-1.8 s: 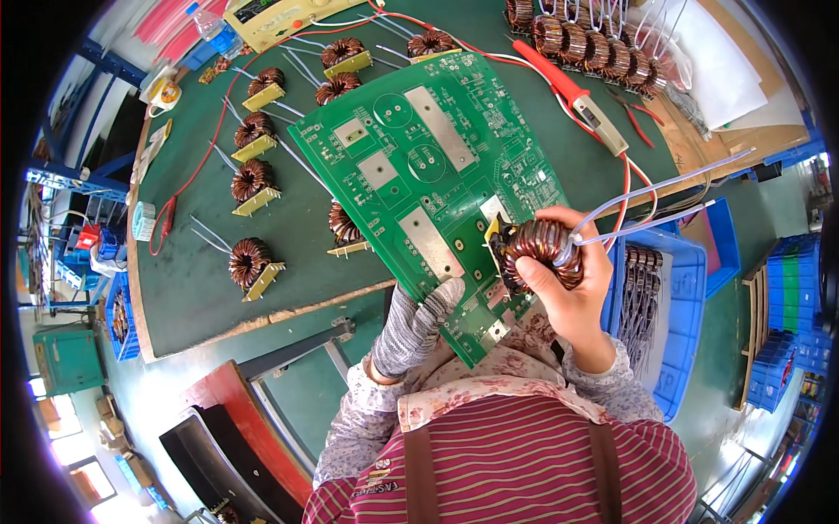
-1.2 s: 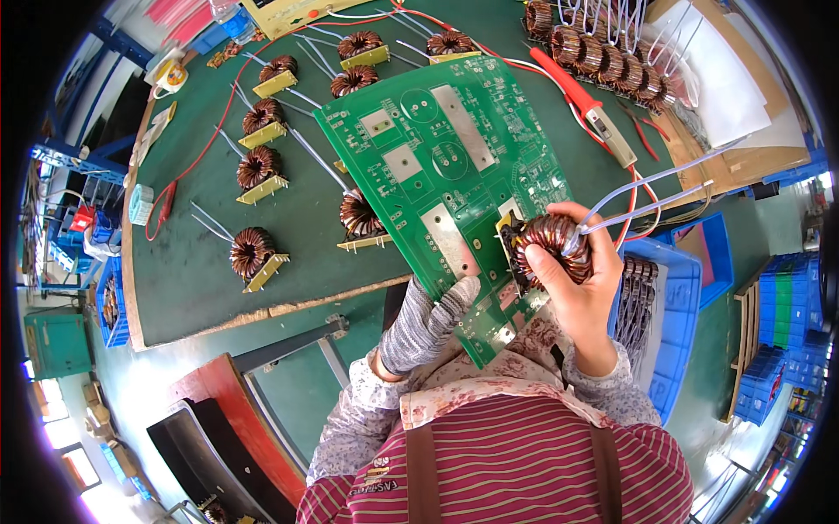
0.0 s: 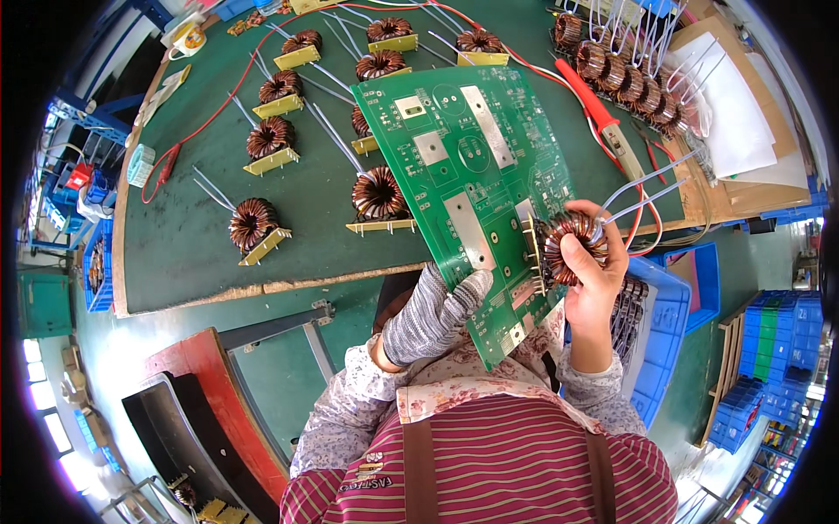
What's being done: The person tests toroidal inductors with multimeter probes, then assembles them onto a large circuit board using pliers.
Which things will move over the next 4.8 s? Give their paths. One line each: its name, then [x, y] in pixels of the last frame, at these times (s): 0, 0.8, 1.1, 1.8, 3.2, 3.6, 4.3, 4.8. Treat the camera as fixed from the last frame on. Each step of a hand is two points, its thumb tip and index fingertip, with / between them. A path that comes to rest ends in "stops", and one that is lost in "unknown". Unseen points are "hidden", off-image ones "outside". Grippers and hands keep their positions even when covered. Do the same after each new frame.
large green circuit board: [472, 199] [468, 186] [475, 208] [481, 209] [336, 232] [336, 232] [355, 228] [381, 202]
copper toroidal inductor: [573, 248] [561, 253] [694, 167] [682, 136] [683, 119] stops
copper toroidal inductor: hidden hidden hidden hidden [503, 188] [503, 188] [519, 208] [514, 236]
red-handled pliers: [653, 148] [653, 148] [653, 148] [653, 148] [713, 173] [706, 188] stops
left hand: [478, 281]/[483, 254] [451, 283]/[454, 250] [429, 267]/[428, 240] [438, 269]/[432, 242] [280, 307]/[282, 271] [295, 313]/[294, 272] [324, 297]/[320, 271] [374, 279]/[377, 249]
right hand: [566, 235]/[574, 203] [517, 310]/[532, 214] [657, 172]/[694, 143] [666, 150]/[685, 121] [710, 189]/[717, 181] [608, 163]/[615, 147] [500, 219]/[503, 164] [508, 213]/[518, 190]

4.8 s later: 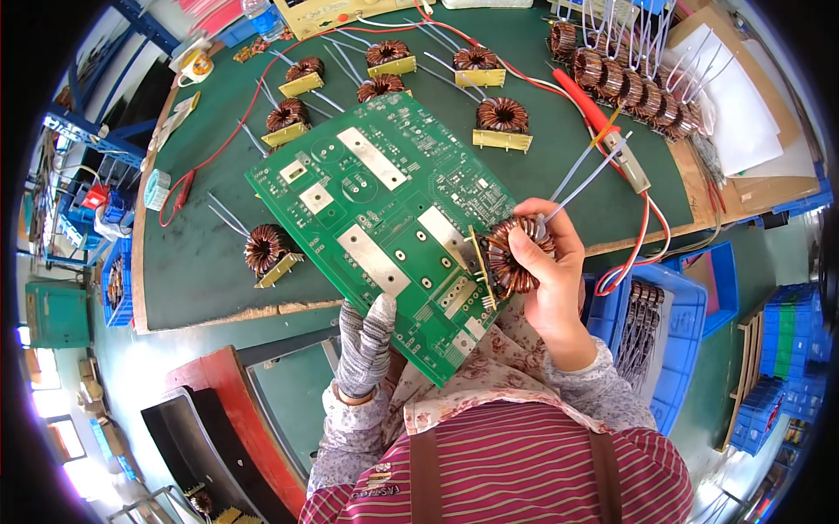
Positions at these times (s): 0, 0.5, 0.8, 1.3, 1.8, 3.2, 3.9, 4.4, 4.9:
large green circuit board: [389, 225] [386, 220] [389, 215] [394, 211] [393, 214] [389, 217] [409, 225] stops
copper toroidal inductor: [519, 254] [512, 247] [516, 253] [510, 259] [483, 265] [477, 251] [664, 139] [612, 122] [611, 108]
red and white test probe: [607, 132] [607, 132] [607, 132] [607, 132] [607, 132] [607, 132] [607, 132] [588, 135] [587, 122]
left hand: [385, 299]/[388, 270] [400, 302]/[407, 281] [405, 305]/[416, 286] [412, 312]/[418, 289] [418, 307]/[424, 297] [408, 300]/[414, 269] [373, 292]/[371, 260] [374, 294]/[372, 264] [379, 305]/[379, 275]
right hand: [511, 232]/[520, 208] [499, 232]/[517, 201] [502, 244]/[524, 207] [488, 256]/[519, 219] [456, 266]/[474, 230] [458, 316]/[476, 187] [639, 148]/[671, 124] [590, 143]/[613, 99] [593, 132]/[616, 86]

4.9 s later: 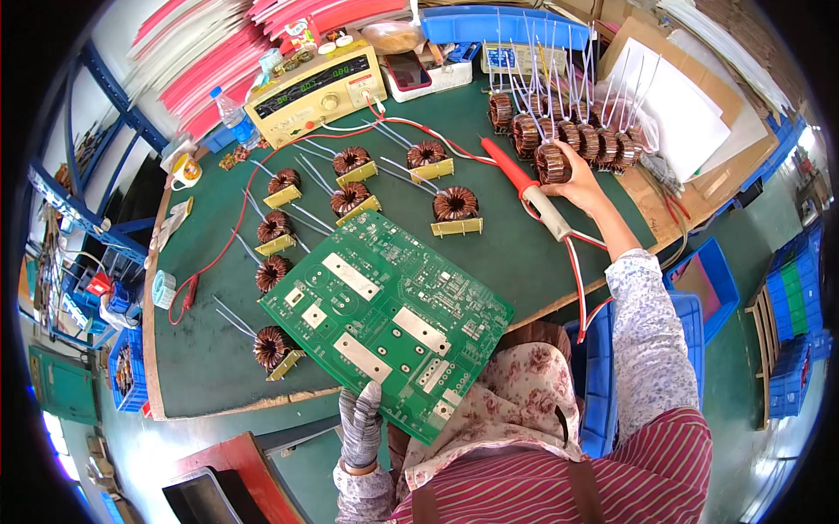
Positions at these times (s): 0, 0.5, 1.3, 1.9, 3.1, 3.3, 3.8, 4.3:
large green circuit board: [387, 321] [390, 321] [391, 346] [386, 335] [386, 306] stops
copper toroidal inductor: [455, 206] [455, 206] [461, 247] [519, 287] [486, 342] [487, 345] [485, 349] [452, 350]
left hand: [372, 388]/[369, 363] [380, 383]/[380, 360] [381, 400]/[377, 376] [379, 385]/[377, 370] [409, 380]/[414, 360] [413, 379]/[417, 359] [418, 378]/[419, 366] [423, 380]/[418, 351]
right hand: [541, 192]/[553, 140] [450, 205]/[464, 174] [458, 261]/[465, 221] [521, 271]/[520, 256] [484, 344]/[501, 301] [487, 349]/[507, 301] [485, 351]/[508, 304] [454, 349]/[470, 312]

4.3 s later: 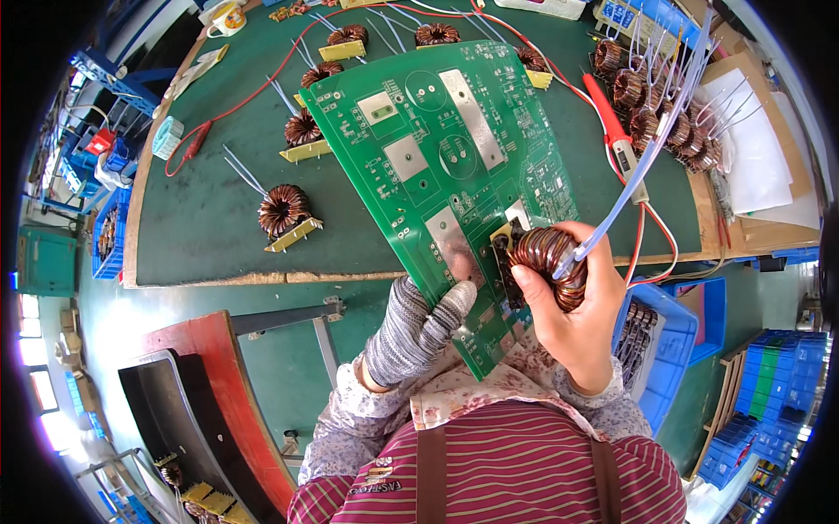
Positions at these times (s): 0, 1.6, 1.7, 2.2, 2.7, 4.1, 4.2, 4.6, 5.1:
large green circuit board: [452, 190] [459, 211] [459, 214] [273, 199] [253, 269] [435, 191] [435, 192] [436, 183] [435, 193]
copper toroidal inductor: [548, 267] [671, 163] [661, 149] [669, 148] stops
copper toroidal inductor: hidden hidden hidden [429, 204] [414, 211] [553, 251] [549, 251] [524, 267] [511, 251]
left hand: [469, 293]/[471, 257] [413, 261]/[410, 232] [419, 263]/[416, 241] [224, 293]/[221, 250] [213, 353]/[206, 309] [422, 276]/[415, 245] [424, 276]/[419, 247] [440, 286]/[441, 248] [397, 273]/[386, 238]
right hand: [523, 267]/[558, 232] [643, 171]/[674, 144] [638, 162]/[665, 129] [556, 187]/[568, 148] [411, 239]/[408, 179] [531, 245]/[554, 207] [529, 247]/[554, 206] [490, 270]/[534, 228] [468, 318]/[486, 204]

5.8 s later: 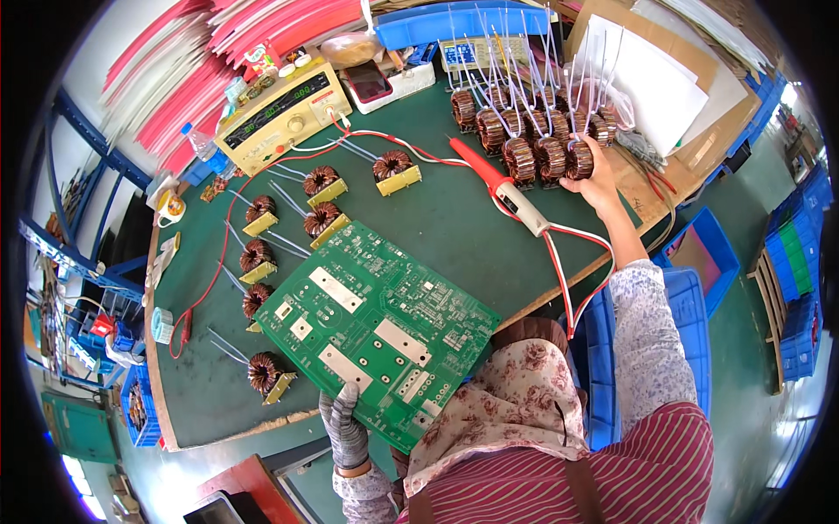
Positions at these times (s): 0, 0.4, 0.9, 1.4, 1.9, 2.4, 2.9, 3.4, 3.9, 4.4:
large green circuit board: [376, 334] [338, 359] [306, 409] [336, 395] [345, 385] [335, 336] [333, 338] [332, 339] [332, 338] [377, 345]
copper toroidal inductor: hidden hidden [330, 269] [382, 291] [411, 319] [427, 347] [409, 359] [396, 378] [383, 380] [522, 274]
left hand: [348, 388]/[343, 368] [299, 426]/[293, 388] [287, 468]/[277, 438] [300, 444]/[301, 413] [326, 438]/[318, 407] [356, 407]/[347, 386] [360, 406]/[353, 386] [371, 412]/[363, 389] [366, 406]/[347, 374] [348, 404]/[344, 378]
right hand: [562, 183]/[574, 134] [529, 199]/[541, 162] [341, 298]/[330, 273] [381, 307]/[371, 272] [401, 328]/[403, 296] [426, 336]/[423, 310] [409, 361]/[414, 316] [391, 382]/[402, 339] [414, 416]/[371, 344] [489, 327]/[518, 215]

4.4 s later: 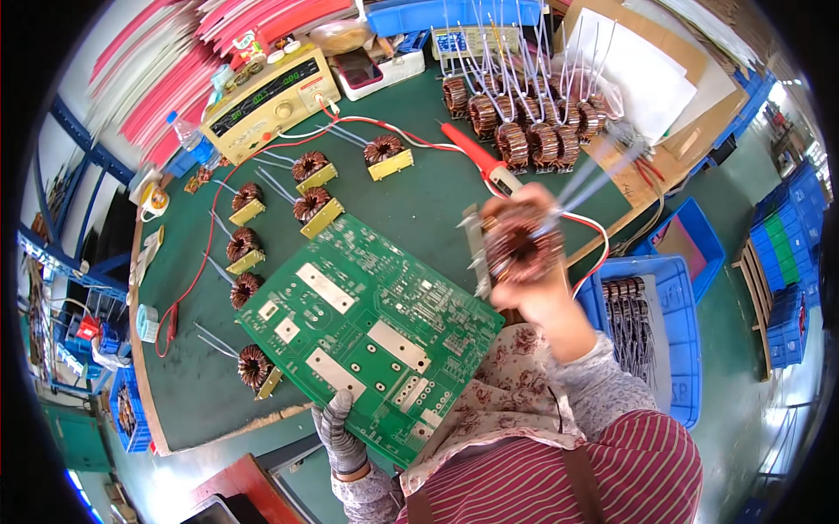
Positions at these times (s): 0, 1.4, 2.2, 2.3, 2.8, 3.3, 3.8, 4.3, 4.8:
large green circuit board: [367, 334] [383, 320] [389, 309] stops
copper toroidal inductor: [522, 245] [558, 283] [404, 338] [401, 341] [402, 349] [399, 357] [418, 420] [419, 434] [409, 404]
red-handled pliers: [645, 168] [645, 168] [645, 168] [645, 168] [642, 164] [665, 201] [494, 333] [470, 371] [462, 361]
left hand: [339, 395]/[334, 369] [332, 375]/[332, 355] [431, 363]/[381, 298] [430, 366]/[385, 298] [429, 384]/[386, 299] [416, 397]/[381, 312] [383, 349]/[429, 352] [394, 361]/[433, 356] [369, 355]/[422, 360]
right hand: [488, 302]/[513, 191] [556, 347]/[550, 252] [430, 366]/[402, 300] [478, 285]/[482, 226] [633, 171]/[651, 161] [665, 196]/[666, 186] [498, 346]/[489, 314] [480, 383]/[450, 362] [475, 371]/[447, 341]

